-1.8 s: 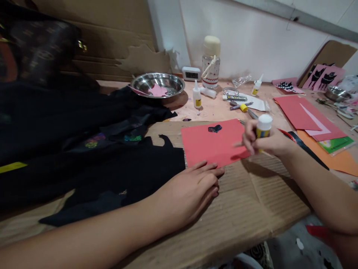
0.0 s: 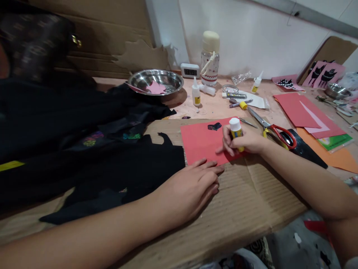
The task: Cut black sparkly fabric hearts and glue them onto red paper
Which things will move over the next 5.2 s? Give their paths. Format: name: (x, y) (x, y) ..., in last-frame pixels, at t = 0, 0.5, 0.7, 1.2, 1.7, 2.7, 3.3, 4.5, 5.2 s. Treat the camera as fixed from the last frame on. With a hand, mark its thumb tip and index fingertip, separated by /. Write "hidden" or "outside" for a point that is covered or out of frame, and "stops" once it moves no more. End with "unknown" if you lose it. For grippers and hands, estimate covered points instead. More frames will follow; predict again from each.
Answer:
yellow glue stick: (237, 132) (243, 138) (248, 137) (241, 144) (246, 183) (259, 139) (244, 143) (241, 162) (240, 186)
small pink paper heart: hidden hidden hidden hidden hidden hidden (220, 187) (219, 183) (220, 178)
left hand: (215, 186)/(217, 189) (216, 189)/(218, 188) (204, 173)/(207, 168) (199, 166)/(203, 158) (201, 166)/(202, 160) (196, 167)/(196, 167) (217, 180)/(214, 183) (212, 224)/(221, 208) (207, 183)/(213, 162)
right hand: (229, 149)/(228, 144) (235, 156)/(235, 151) (233, 151)/(235, 146) (227, 163)/(228, 158) (247, 206)/(243, 205) (242, 145)/(245, 145) (239, 150)/(241, 144) (227, 159)/(238, 158) (234, 182)/(236, 182)

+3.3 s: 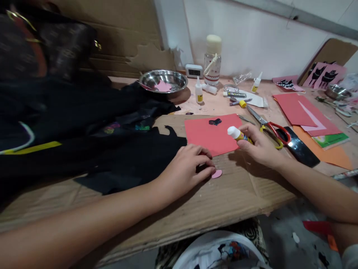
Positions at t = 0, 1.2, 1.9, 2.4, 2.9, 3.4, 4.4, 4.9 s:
yellow glue stick: (239, 135) (235, 150) (233, 170) (239, 165) stops
small pink paper heart: (217, 174) (216, 170) (216, 165) stops
left hand: (214, 168)/(212, 171) (208, 200)/(216, 191) (205, 170)/(212, 153) (200, 209)/(211, 174) unknown
right hand: (234, 141)/(236, 137) (222, 147)/(233, 148) (227, 165)/(230, 168) (233, 162)/(236, 164) (232, 164)/(236, 164) (230, 169)/(234, 167) stops

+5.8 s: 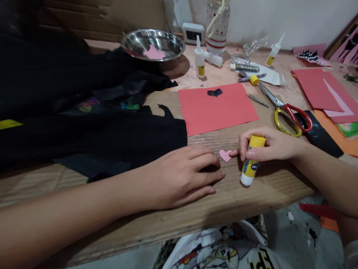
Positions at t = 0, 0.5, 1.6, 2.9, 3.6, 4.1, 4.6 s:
yellow glue stick: (252, 160) (253, 160) (254, 161) (253, 133) (238, 130) (233, 133) (254, 129)
left hand: (214, 184)/(222, 174) (224, 239)/(231, 222) (215, 253)/(225, 253) (214, 182)/(223, 160) stops
right hand: (241, 164)/(245, 159) (241, 162)/(245, 158) (244, 160)/(249, 158) (257, 104)/(245, 127) (241, 125)/(241, 142) (235, 135)/(233, 137) (243, 131)/(246, 126)

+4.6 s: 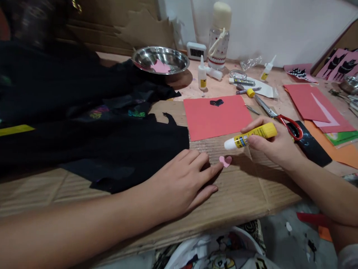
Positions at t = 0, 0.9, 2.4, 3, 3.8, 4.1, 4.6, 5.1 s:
yellow glue stick: (251, 137) (245, 151) (243, 159) (238, 155) (237, 158) (247, 152) (236, 156) (237, 156)
left hand: (215, 185)/(224, 165) (215, 186)/(222, 165) (216, 183)/(218, 162) (211, 179)/(212, 171) (217, 184)/(224, 168) stops
right hand: (242, 139)/(244, 135) (233, 155)/(237, 156) (227, 163)/(231, 164) (222, 162)/(227, 159) (221, 164)/(225, 160) (230, 154)/(235, 154) (219, 165)/(223, 159) (220, 163)/(224, 158)

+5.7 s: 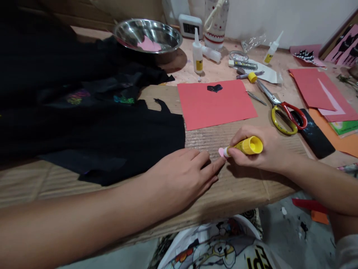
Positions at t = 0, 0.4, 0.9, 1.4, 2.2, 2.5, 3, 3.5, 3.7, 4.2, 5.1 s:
yellow glue stick: (245, 147) (253, 141) (245, 146) (246, 143) (238, 146) (252, 138) (238, 144) (245, 144) (238, 145) (248, 138) (240, 146)
right hand: (226, 151)/(232, 151) (232, 142)/(240, 146) (226, 148)/(233, 149) (227, 146)/(234, 146) (219, 151)/(225, 148) (230, 140)/(235, 141) (220, 149)/(226, 148) (226, 146)/(234, 147) (221, 148)/(228, 147) (226, 141)/(233, 140) (225, 148)/(231, 148)

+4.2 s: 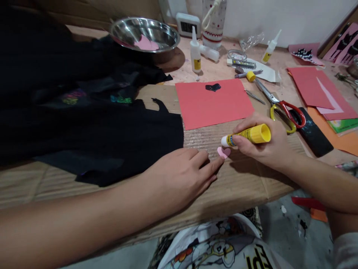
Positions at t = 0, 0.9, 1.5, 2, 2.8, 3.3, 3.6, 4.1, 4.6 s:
yellow glue stick: (247, 137) (238, 145) (240, 146) (248, 142) (244, 144) (245, 143) (252, 140) (245, 143) (245, 146)
left hand: (214, 173)/(222, 157) (213, 173)/(221, 160) (213, 173)/(221, 158) (215, 173)/(223, 157) (215, 173)/(222, 157) (215, 173)/(222, 157) (215, 173)/(222, 157) (215, 172)/(220, 156) (214, 169)/(217, 151)
right hand: (224, 140)/(232, 139) (223, 147)/(230, 148) (226, 148)/(232, 149) (233, 141)/(238, 145) (225, 146)/(232, 147) (227, 145)/(235, 147) (235, 139)/(243, 144) (228, 145)/(235, 148) (229, 146)/(235, 148)

